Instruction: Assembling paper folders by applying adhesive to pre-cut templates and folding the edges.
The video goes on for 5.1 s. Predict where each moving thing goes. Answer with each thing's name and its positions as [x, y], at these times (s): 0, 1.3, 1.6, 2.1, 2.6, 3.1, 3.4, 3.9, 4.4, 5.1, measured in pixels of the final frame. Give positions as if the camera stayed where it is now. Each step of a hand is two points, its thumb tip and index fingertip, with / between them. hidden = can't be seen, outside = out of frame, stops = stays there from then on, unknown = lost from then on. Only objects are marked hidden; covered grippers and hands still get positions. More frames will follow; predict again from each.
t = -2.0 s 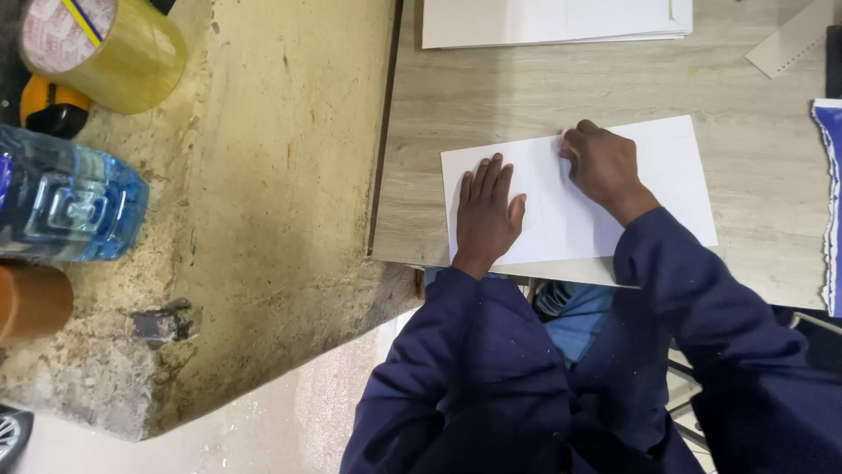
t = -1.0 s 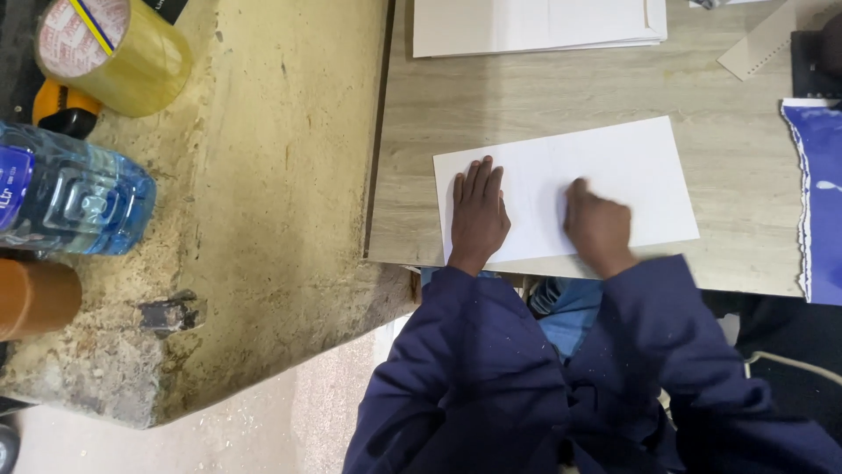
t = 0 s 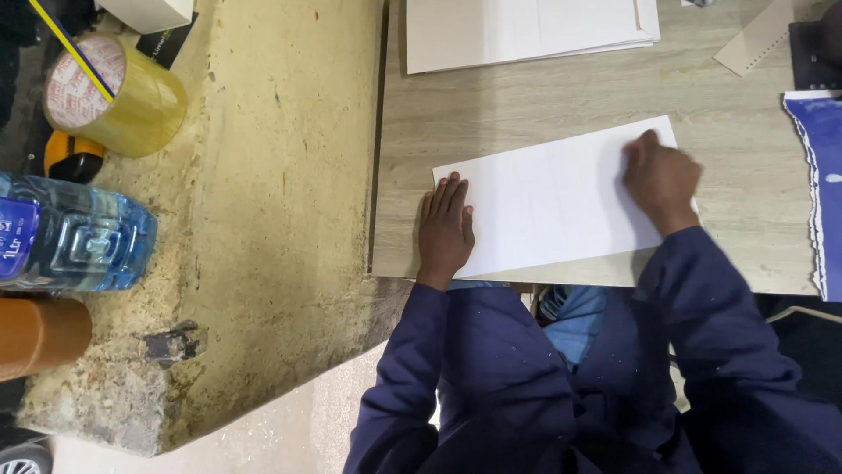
small pink and white cloth: hidden hidden [448, 251] [506, 215] [615, 234] [544, 157] [546, 176] [522, 174] [604, 212] [561, 138]
left hand: [470, 209]/[465, 183] [458, 205]/[456, 178] [450, 187]/[447, 158] [464, 194]/[463, 165] [486, 204]/[470, 172] [494, 205]/[472, 174] stops
right hand: [633, 148]/[644, 154] [573, 131]/[586, 119] [457, 260]/[454, 261] [502, 235]/[500, 221] [606, 239]/[609, 237] [549, 161]/[546, 167] [551, 184]/[547, 186] [528, 180]/[524, 188] [602, 222]/[596, 222] [560, 157]/[557, 151]

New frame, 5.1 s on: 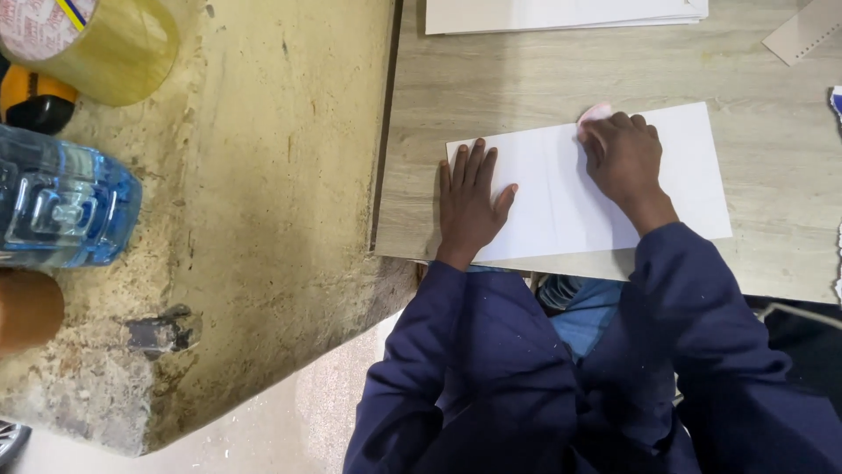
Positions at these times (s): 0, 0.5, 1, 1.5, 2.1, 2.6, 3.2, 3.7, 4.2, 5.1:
small pink and white cloth: [593, 118] [596, 132] [590, 121] [689, 141] [686, 177] [683, 207] [712, 139] hidden hidden [531, 301]
left hand: [517, 187]/[494, 153] [516, 186]/[494, 153] [517, 187]/[494, 153] [511, 184]/[499, 156] [508, 187]/[491, 154] [508, 187]/[492, 154] [510, 189]/[509, 160] [507, 186]/[493, 158] [474, 190]/[468, 163] [428, 184]/[456, 173]
right hand: [589, 140]/[587, 132] [581, 137]/[580, 135] [594, 128]/[587, 132] [683, 137]/[694, 143] [639, 131]/[653, 141] [684, 203]/[690, 212] [715, 130]/[716, 144] [601, 237]/[600, 234] [625, 150]/[634, 155] [501, 282]/[491, 281]

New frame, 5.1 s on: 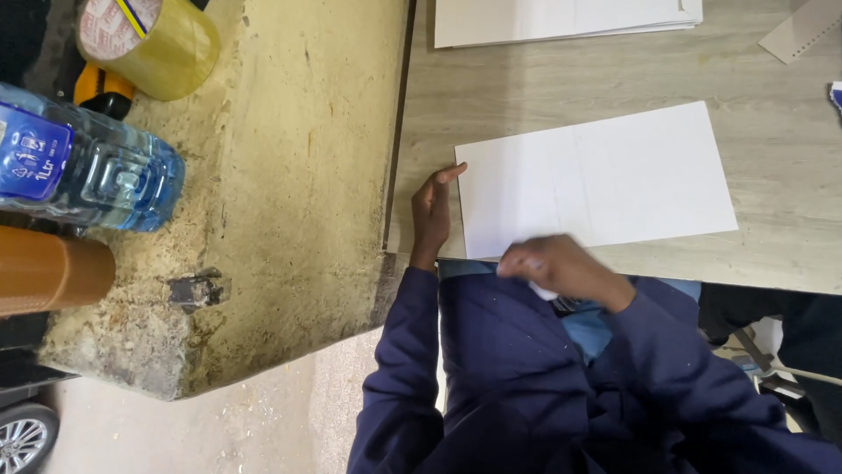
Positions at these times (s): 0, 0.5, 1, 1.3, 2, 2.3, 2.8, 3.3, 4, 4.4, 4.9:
white folder cover with stained cardboard panels: [595, 182] [595, 182] [595, 182] [595, 182] [595, 182] [580, 180] [620, 187] outside outside stops
small pink and white cloth: [537, 283] [468, 192] [584, 133] [580, 129] [480, 187] [461, 185] [430, 182] [437, 181] [459, 104] [463, 83] [459, 76]
left hand: [437, 174]/[464, 165] [458, 187]/[456, 152] [474, 180]/[464, 152] [477, 181]/[465, 153] [487, 196]/[476, 164] [467, 183]/[470, 164] [424, 180]/[428, 169] [436, 178]/[442, 169] [472, 96]/[461, 89] [481, 69]/[466, 61] [474, 62]/[459, 63]
right hand: [507, 265]/[499, 266] [469, 200]/[476, 197] [591, 140]/[583, 138] [588, 132]/[580, 132] [480, 188]/[476, 176] [491, 255]/[491, 206] [553, 251]/[538, 230] outside [589, 37]/[587, 47] outside outside

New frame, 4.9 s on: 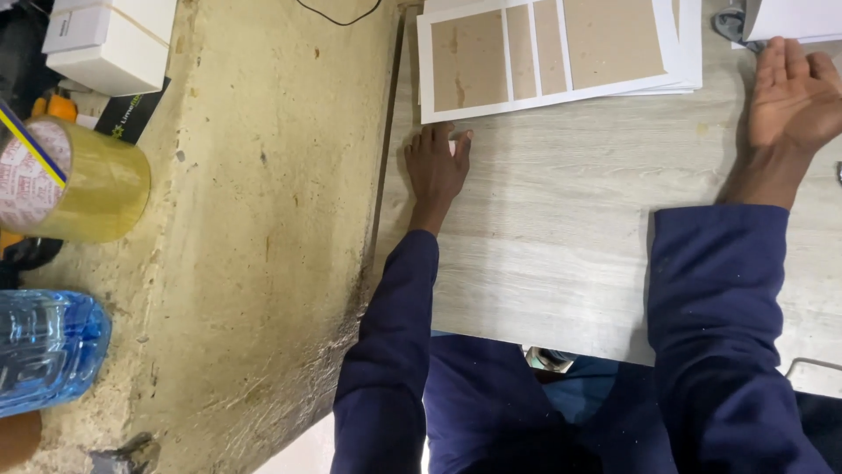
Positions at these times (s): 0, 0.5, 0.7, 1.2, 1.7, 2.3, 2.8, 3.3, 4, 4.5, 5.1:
white folder cover with cardboard panels and clipped corners: [797, 17] [797, 17] outside [789, 3] outside outside [771, 415] [598, 307] [547, 350] [556, 342] [564, 341]
small pink and white cloth: [453, 146] [451, 142] [452, 140] [454, 143] hidden hidden hidden [429, 331] [468, 349] [488, 368] [482, 362]
left hand: [468, 134]/[453, 133] [463, 127]/[453, 136] [462, 125]/[454, 133] [473, 132]/[454, 122] [730, 306]/[758, 274] [522, 199]/[525, 170] [734, 359]/[756, 323] [398, 377]/[457, 326] [473, 356]/[476, 382] [493, 366]/[503, 397] [476, 359]/[488, 382]
right hand: [835, 71]/[813, 52] outside/[812, 49] [820, 54]/[797, 34] [815, 10]/outside outside [794, 431]/[776, 363] [752, 465]/[728, 418] [637, 384]/[621, 354] [582, 418]/[624, 348] [572, 411]/[563, 401] [662, 409]/[648, 399]

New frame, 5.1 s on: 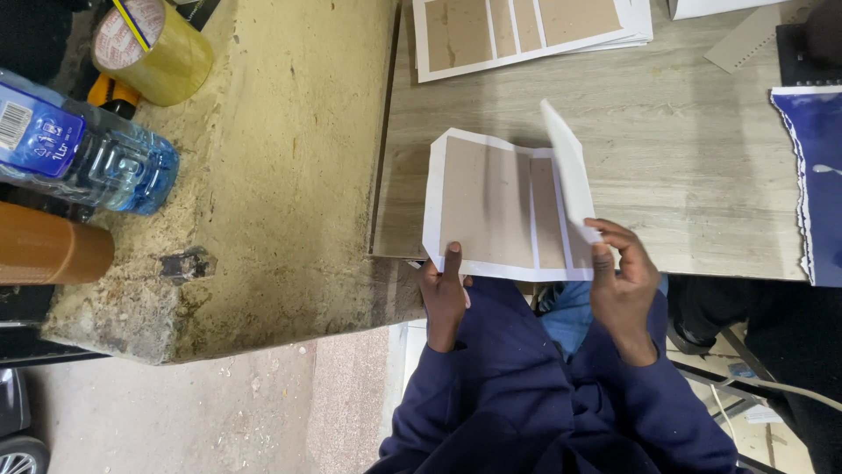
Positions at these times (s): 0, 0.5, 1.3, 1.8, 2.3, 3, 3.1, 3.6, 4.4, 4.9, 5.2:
white folder cover with stained cardboard panels: [521, 20] [521, 20] [521, 20] [521, 20] [521, 20] outside [521, 1] stops
white folder cover with cardboard panels and clipped corners: [524, 211] [544, 215] [545, 215] [545, 215] [552, 211] [549, 212] [548, 212] [552, 215] [543, 198] stops
small pink and white cloth: [466, 295] [496, 272] [557, 226] [517, 74] stops
left hand: [454, 249]/[465, 271] [438, 262]/[437, 265] [527, 284]/[512, 223] [458, 252]/[459, 238] [497, 241]/[491, 218] [468, 46]/[457, 59] [472, 50]/[457, 57] [530, 155]/[528, 129] [436, 156]/[431, 144] [525, 151]/[511, 140] [526, 151]/[519, 150]
right hand: [600, 240]/[592, 240] [727, 268]/[699, 256] [549, 242]/[546, 197] [710, 260]/[694, 287] [739, 199]/[680, 182] [681, 148]/[675, 141] [681, 146]/[674, 140] [641, 154]/[632, 150] [628, 150]/[625, 129] [534, 165]/[548, 135] [536, 165]/[546, 145]

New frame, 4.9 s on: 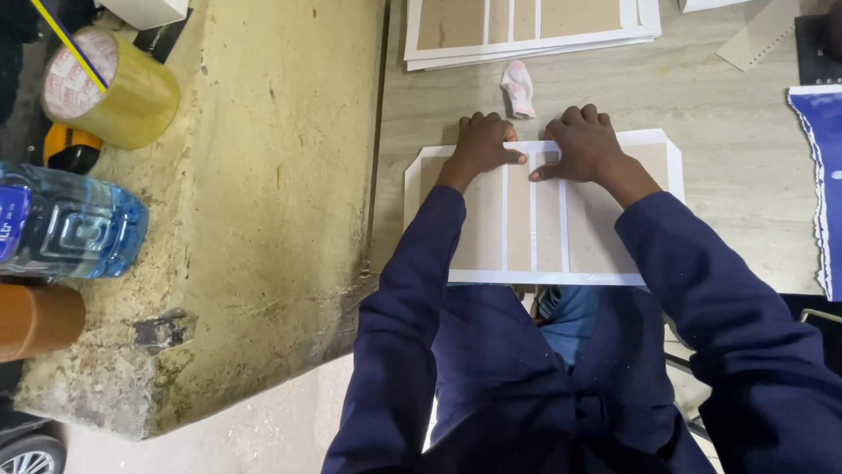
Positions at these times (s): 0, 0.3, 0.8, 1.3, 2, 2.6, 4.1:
small pink and white cloth: [518, 88] [518, 88] [518, 88] [518, 88] [518, 88] [518, 88] [588, 125]
left hand: [526, 158]/[511, 146] [526, 158]/[519, 158] [485, 158]/[483, 152] [485, 177]/[489, 164] [480, 172]/[481, 159] [473, 176]/[472, 148] [466, 174]/[471, 162]
right hand: [535, 175]/[550, 141] [538, 173]/[548, 152] [537, 170]/[546, 148] [533, 170]/[546, 163] [535, 171]/[574, 147] [574, 169]/[609, 131] [561, 147]/[568, 139]

